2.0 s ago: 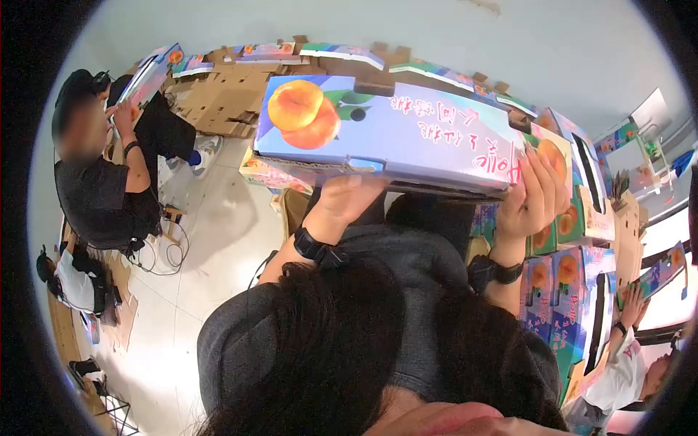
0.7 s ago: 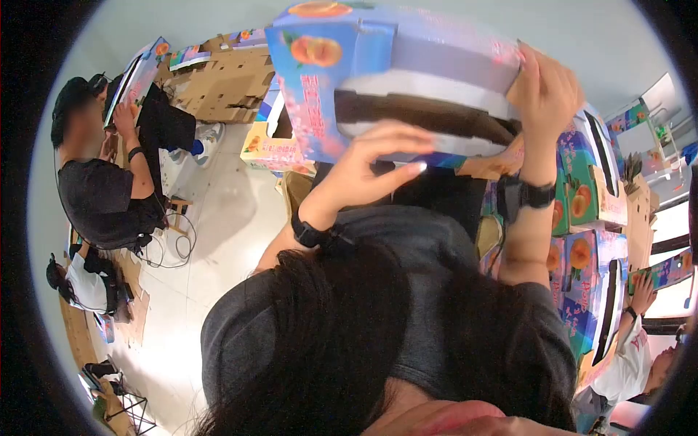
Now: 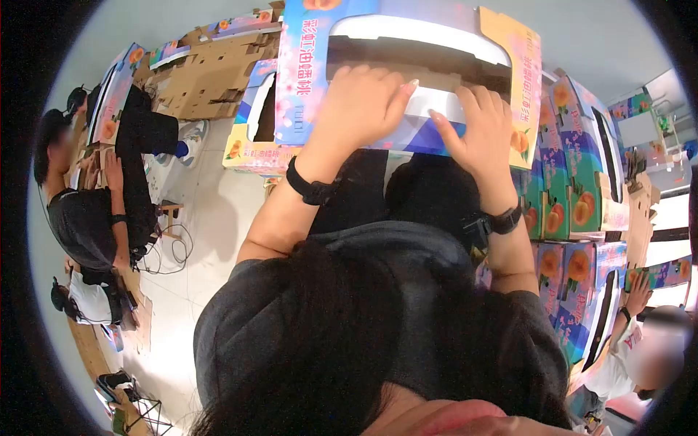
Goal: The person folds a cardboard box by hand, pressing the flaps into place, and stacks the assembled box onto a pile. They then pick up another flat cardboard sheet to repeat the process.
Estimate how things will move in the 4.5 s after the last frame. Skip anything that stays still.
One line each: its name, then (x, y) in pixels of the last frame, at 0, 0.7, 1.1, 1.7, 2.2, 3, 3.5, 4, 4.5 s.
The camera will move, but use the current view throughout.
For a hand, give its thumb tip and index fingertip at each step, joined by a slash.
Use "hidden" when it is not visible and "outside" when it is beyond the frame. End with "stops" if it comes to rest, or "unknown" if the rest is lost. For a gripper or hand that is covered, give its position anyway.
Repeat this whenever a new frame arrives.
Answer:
peach-printed cardboard box: (409, 68) (416, 79) (420, 83) (423, 88) (424, 83) (422, 80) (423, 77) (414, 73) (404, 83)
left hand: (409, 88)/(397, 85) (414, 112)/(392, 100) (418, 114)/(395, 103) (408, 117)/(403, 98) (410, 115)/(401, 95) (406, 117)/(401, 94) (403, 108)/(402, 94) (396, 106)/(398, 96) (389, 144)/(400, 120)
right hand: (431, 116)/(458, 98) (444, 168)/(476, 104) (442, 168)/(470, 110) (484, 166)/(515, 129) (585, 147)/(608, 152) (586, 156)/(605, 162) (443, 190)/(442, 111) (418, 184)/(433, 108) (510, 104)/(523, 42)

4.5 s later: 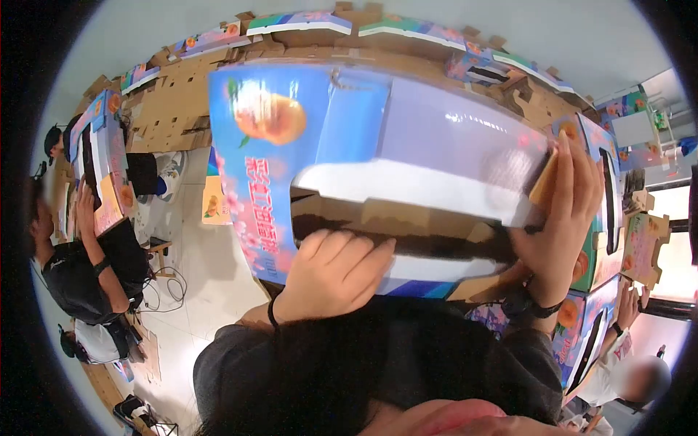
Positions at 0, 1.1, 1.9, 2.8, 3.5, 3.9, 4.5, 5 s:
peach-printed cardboard box: (393, 191) (390, 187) (382, 204) (392, 198) (397, 191) (394, 185) (396, 185) (386, 192)
left hand: (377, 266)/(389, 241) (386, 253)/(393, 235) (393, 240)/(390, 227) (394, 236)/(392, 223) (392, 244)/(396, 227) (393, 247)/(398, 229) (392, 239)/(399, 218) (390, 254)/(396, 238)
right hand: (521, 202)/(558, 137) (496, 197)/(542, 129) (367, 168)/(358, 68) (471, 175)/(484, 85) (529, 172)/(537, 103) (542, 168)/(549, 94) (545, 161)/(559, 103) (545, 113)/(545, 109)

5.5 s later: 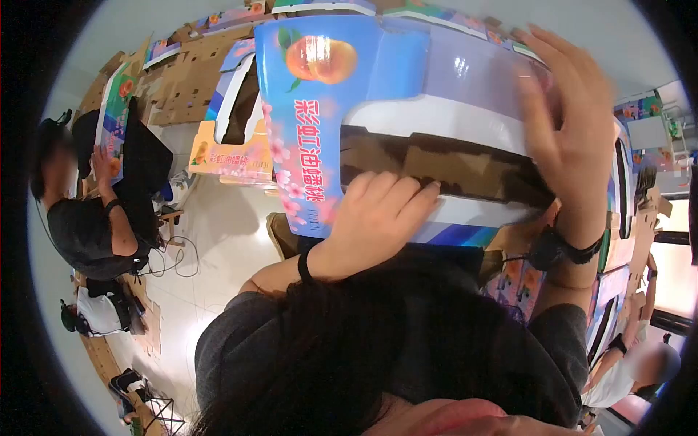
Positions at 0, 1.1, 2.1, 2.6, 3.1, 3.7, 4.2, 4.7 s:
peach-printed cardboard box: (420, 140) (431, 118) (437, 118) (638, 156) (629, 184) stops
peach-printed cardboard box: (232, 111) (232, 111) (232, 111) (232, 111) (232, 111) (232, 111) (280, 66) (303, 40)
left hand: (425, 205)/(433, 185) (417, 153)/(422, 138) (261, 180)/(253, 166) (244, 152)/(238, 139) (255, 140)/(250, 135) (274, 153)/(250, 131) (288, 137)/(241, 118) (286, 132)/(242, 123)
right hand: (520, 77)/(528, 45) (486, 245)/(501, 161) (477, 212)/(503, 151) (640, 206)/(672, 188) (629, 222)/(651, 213) (594, 176)/(603, 156) (444, 150)/(448, 140) (451, 155)/(458, 155)

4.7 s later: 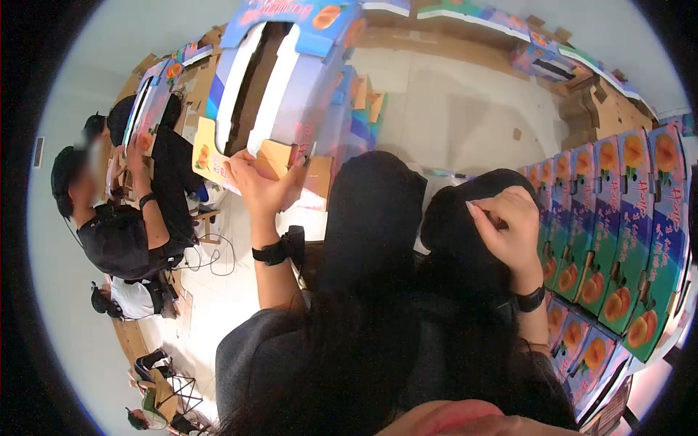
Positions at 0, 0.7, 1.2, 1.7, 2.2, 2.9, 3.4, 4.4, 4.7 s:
peach-printed cardboard box: (273, 93) (440, 184) (452, 183) (447, 168) (448, 163) (456, 184) (433, 263) (445, 257) (437, 265)
left hand: (298, 163)/(252, 155) (360, 279)/(325, 252) (383, 281)/(365, 210) (389, 284)/(378, 218) (373, 259)/(380, 217) (284, 231)/(263, 214) (401, 336)/(409, 298) (229, 242)/(238, 209) (252, 231)/(219, 199)
right hand: (471, 206)/(479, 208) (549, 339)/(571, 328) (492, 253)/(534, 219) (492, 263)/(529, 223) (496, 256)/(530, 218) (503, 243)/(526, 231) (466, 295)/(494, 275) (456, 313)/(497, 274) (446, 325)/(495, 285)

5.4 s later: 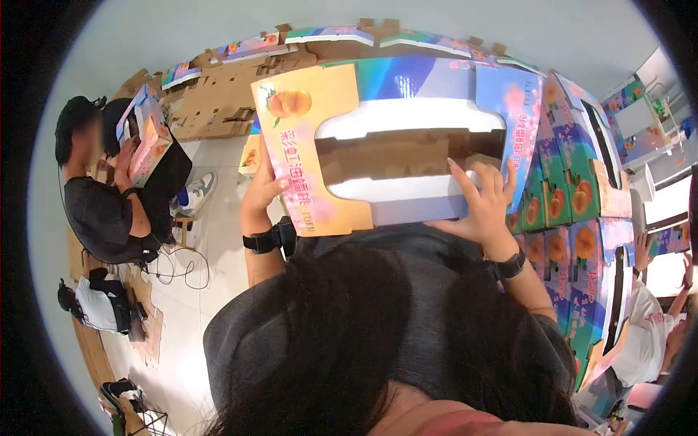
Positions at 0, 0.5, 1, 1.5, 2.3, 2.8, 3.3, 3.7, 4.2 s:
peach-printed cardboard box: (398, 150) (410, 118) (422, 149) (422, 132) (456, 81) (606, 102) (603, 117) (595, 123) (595, 123)
left hand: (286, 180)/(270, 133) (309, 196)/(303, 163) (305, 214)/(302, 180) (309, 201)/(305, 168) (271, 118)/(286, 104) (194, 167)/(204, 165) (208, 160)/(219, 163) (219, 152)/(231, 157) (272, 138)/(266, 132)
right hand: (435, 214)/(451, 165) (439, 200)/(464, 165) (525, 195)/(567, 119) (530, 167)/(546, 99) (504, 152)/(491, 104) (616, 131)/(633, 105) (604, 139)/(623, 126) (583, 101)/(598, 80) (407, 162)/(420, 150)

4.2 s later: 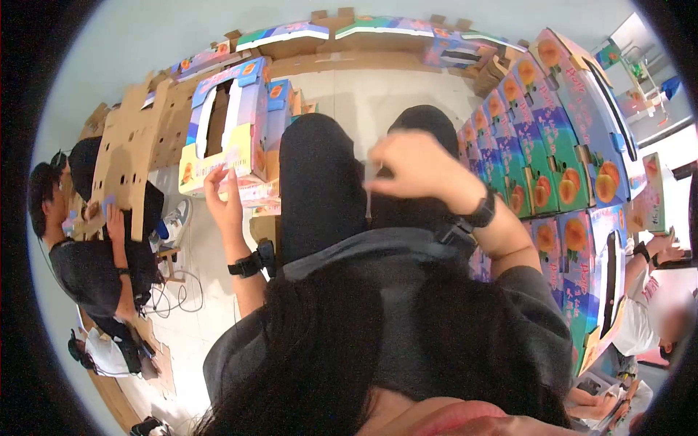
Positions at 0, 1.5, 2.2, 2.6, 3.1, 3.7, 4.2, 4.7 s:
peach-printed cardboard box: (224, 122) (373, 90) (442, 119) (601, 128) (596, 104) (590, 107) stops
peach-printed cardboard box: (256, 180) (256, 180) (256, 180) (256, 180) (256, 180) (256, 180) (221, 122) (220, 113)
left hand: (228, 174)/(222, 168) (382, 194)/(359, 157) (386, 203)/(337, 158) (390, 213)/(345, 145) (383, 198)/(368, 157) (355, 169)/(341, 139) (251, 139)/(212, 128) (254, 125)/(219, 124)
right hand: (373, 184)/(387, 168) (516, 102)/(476, 57) (498, 108)/(472, 87) unknown

